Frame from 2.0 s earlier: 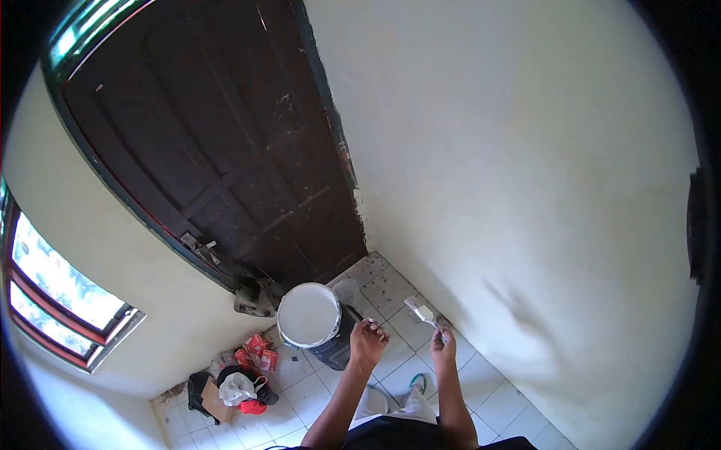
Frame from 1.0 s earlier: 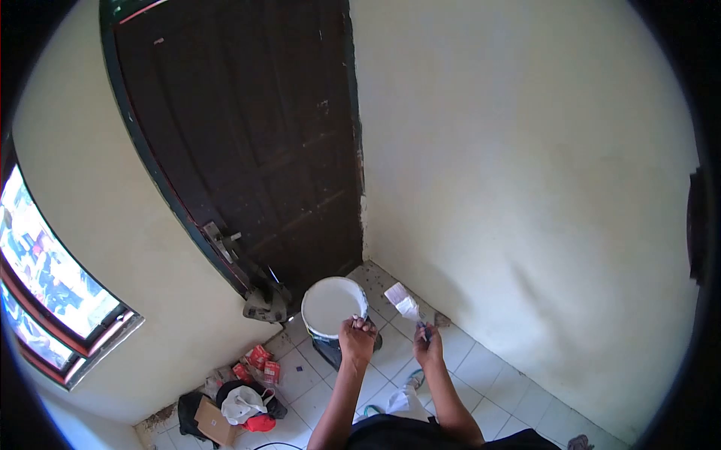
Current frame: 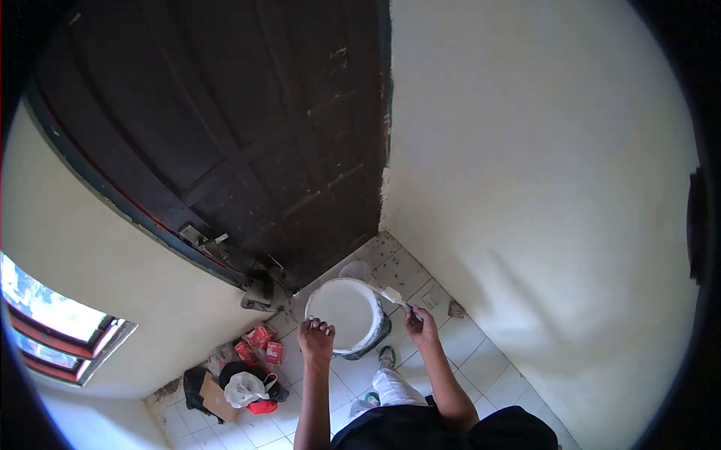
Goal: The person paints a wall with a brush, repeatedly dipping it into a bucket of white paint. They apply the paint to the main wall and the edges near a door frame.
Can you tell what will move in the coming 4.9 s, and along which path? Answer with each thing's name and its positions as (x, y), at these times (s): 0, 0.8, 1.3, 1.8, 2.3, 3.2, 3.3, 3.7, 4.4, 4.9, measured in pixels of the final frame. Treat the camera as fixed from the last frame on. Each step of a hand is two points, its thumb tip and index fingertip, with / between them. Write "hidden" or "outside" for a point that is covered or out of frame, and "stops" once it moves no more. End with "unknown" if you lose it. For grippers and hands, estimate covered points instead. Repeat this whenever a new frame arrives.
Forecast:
paintbrush with blue patterned handle: (397, 298) (334, 311) (334, 314) (334, 311) (340, 313) (345, 306) (345, 306) (346, 312) (349, 307) (337, 297)
right hand: (417, 308)/(416, 308) (337, 309)/(338, 308) (335, 314)/(336, 313) (339, 312)/(341, 310) (339, 311)/(346, 314) (347, 306)/(353, 307) (349, 306)/(355, 306) (348, 314)/(351, 311) (353, 313)/(350, 310) (341, 305)/(339, 303)

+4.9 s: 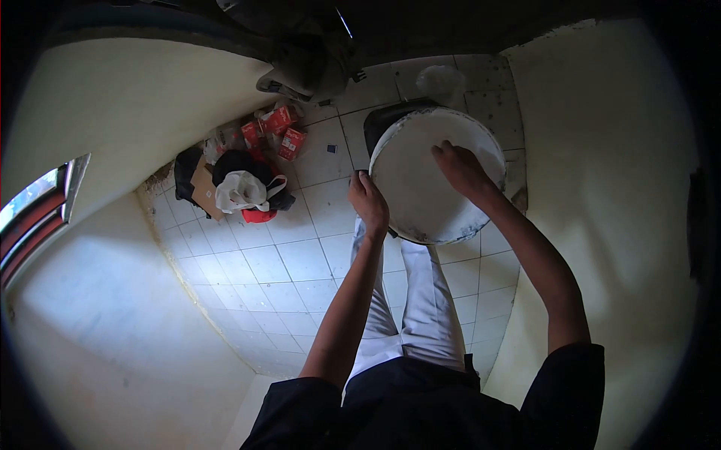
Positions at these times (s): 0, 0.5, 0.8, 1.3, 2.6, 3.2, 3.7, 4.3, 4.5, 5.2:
paintbrush with blue patterned handle: (440, 147) (422, 160) (438, 188) (432, 183) (443, 154) (421, 153) (412, 186) (414, 201) (421, 150) (438, 152)
right hand: (442, 165)/(439, 159) (425, 176)/(420, 166) (437, 186)/(433, 179) (434, 181)/(430, 175) (441, 160)/(441, 152) (423, 167)/(421, 162) (413, 195)/(411, 188) (420, 201)/(416, 195) (423, 167)/(419, 160) (439, 159)/(438, 152)

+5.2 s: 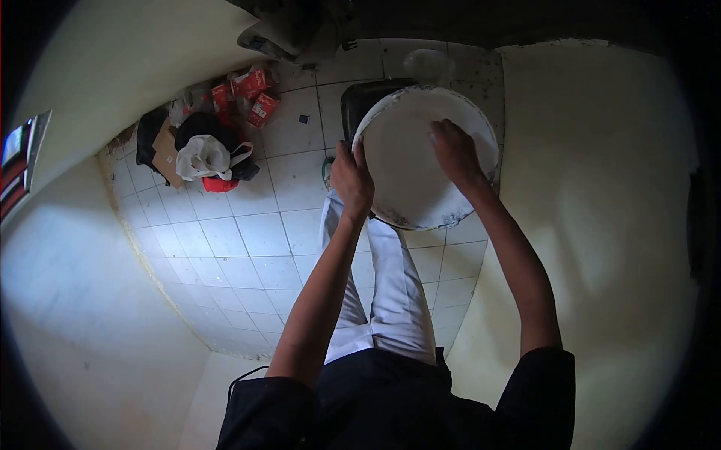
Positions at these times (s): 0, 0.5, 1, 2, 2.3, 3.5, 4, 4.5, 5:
paintbrush with blue patterned handle: (434, 134) (409, 141) (407, 169) (443, 177) (447, 175) (432, 194) (425, 187) (422, 176) (416, 167)
right hand: (434, 141)/(434, 134) (409, 148)/(411, 142) (413, 167)/(413, 162) (450, 187)/(453, 185) (462, 197)/(465, 193) (430, 190)/(431, 190) (425, 181)/(425, 183) (421, 168)/(421, 171) (416, 159)/(416, 160)

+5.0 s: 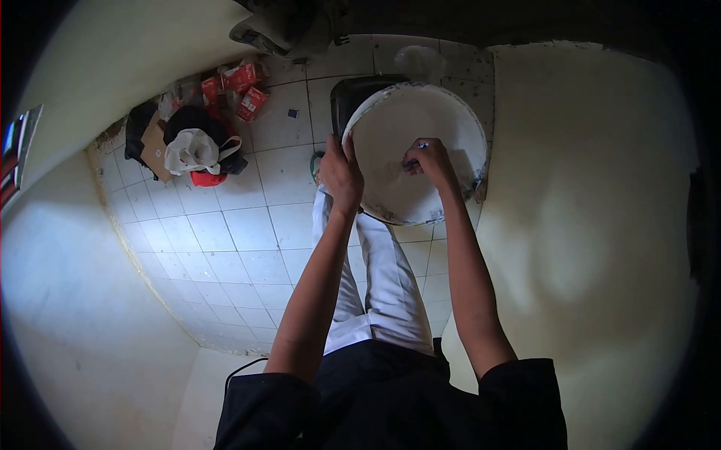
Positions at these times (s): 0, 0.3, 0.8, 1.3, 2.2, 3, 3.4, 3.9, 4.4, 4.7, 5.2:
paintbrush with blue patterned handle: (409, 162) (416, 161) (431, 177) (416, 189) (406, 184) (410, 178) (410, 173) (410, 165) stops
right hand: (409, 155)/(409, 156) (417, 164)/(421, 162) (433, 186)/(435, 180) (419, 197)/(417, 189) (407, 188)/(405, 186) (412, 187)/(406, 182) (419, 183)/(409, 178) (421, 174)/(410, 170) (420, 170)/(408, 166) stops

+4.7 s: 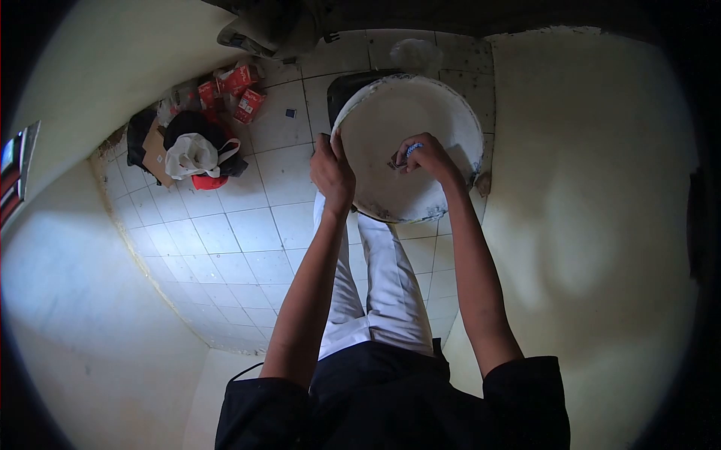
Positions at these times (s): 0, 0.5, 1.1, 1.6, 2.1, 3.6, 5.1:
paintbrush with blue patterned handle: (401, 159) (400, 157) (419, 156) (421, 168) (409, 161) (422, 178) (393, 157)
right hand: (413, 165)/(401, 161) (412, 164)/(401, 160) (421, 166)/(417, 158) (421, 169)/(425, 167) (406, 151)/(409, 157) (424, 183)/(426, 179) (394, 151)/(391, 155)

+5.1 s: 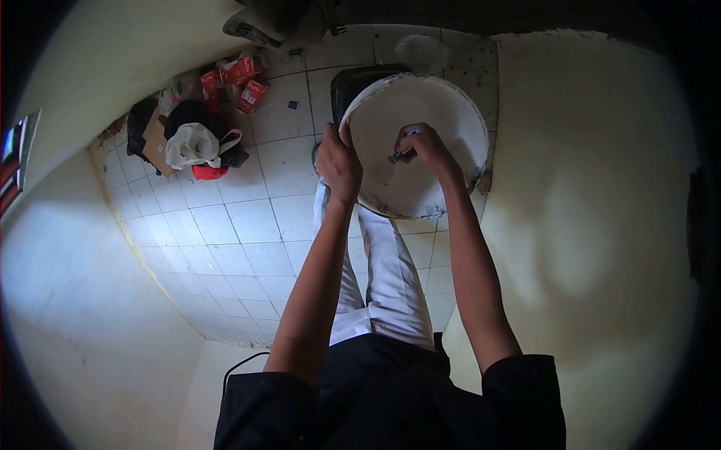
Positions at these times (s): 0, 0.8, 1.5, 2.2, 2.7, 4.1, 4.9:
paintbrush with blue patterned handle: (401, 151) (432, 161) (456, 164) (438, 175) (424, 173) (424, 162) (406, 157)
right hand: (402, 144)/(399, 148) (436, 171)/(441, 164) (478, 174)/(476, 180) (446, 183)/(448, 181) (427, 184)/(429, 177) (426, 161)/(428, 162) (401, 161)/(403, 162)

